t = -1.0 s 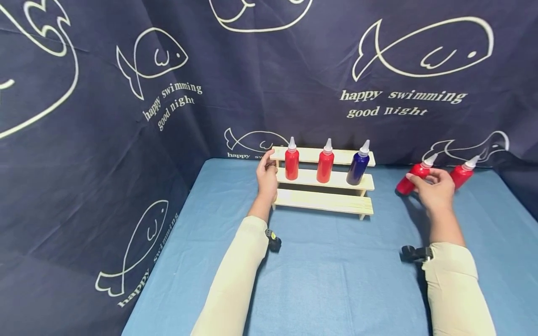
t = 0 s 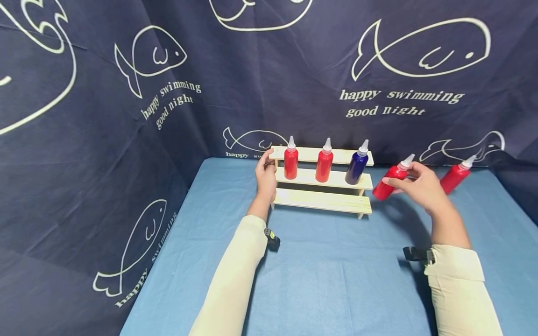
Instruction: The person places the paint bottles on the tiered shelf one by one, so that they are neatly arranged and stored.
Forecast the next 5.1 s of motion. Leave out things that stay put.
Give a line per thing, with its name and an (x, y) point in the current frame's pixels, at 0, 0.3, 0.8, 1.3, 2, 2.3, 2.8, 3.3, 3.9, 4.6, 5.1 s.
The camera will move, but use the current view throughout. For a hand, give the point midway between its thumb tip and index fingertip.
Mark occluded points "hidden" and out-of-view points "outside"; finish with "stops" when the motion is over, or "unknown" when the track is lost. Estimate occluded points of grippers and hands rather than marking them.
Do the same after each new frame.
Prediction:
red paint bottle: (392, 180) (384, 183) (370, 185) (357, 191) (354, 189) stops
right hand: (398, 175) (390, 177) (378, 183) (366, 191) (362, 192) (369, 192) (413, 166) (455, 171) (472, 174) (461, 175) (461, 179)

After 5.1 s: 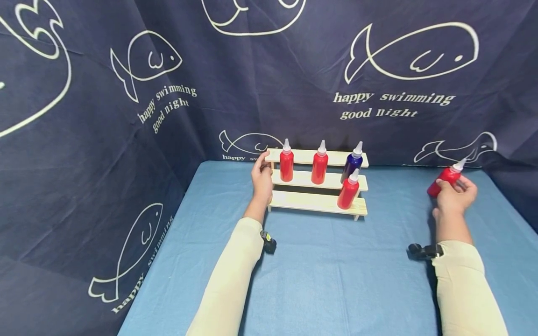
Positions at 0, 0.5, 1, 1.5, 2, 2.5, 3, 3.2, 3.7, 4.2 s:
red paint bottle: (446, 179) (437, 179) (420, 180) (406, 179) (392, 190) (381, 200) (369, 205) (366, 209) (352, 214) (334, 211)
right hand: (454, 179) (443, 173) (426, 175) (411, 174) (398, 184) (387, 194) (376, 198) (372, 199) (358, 207) (341, 209)

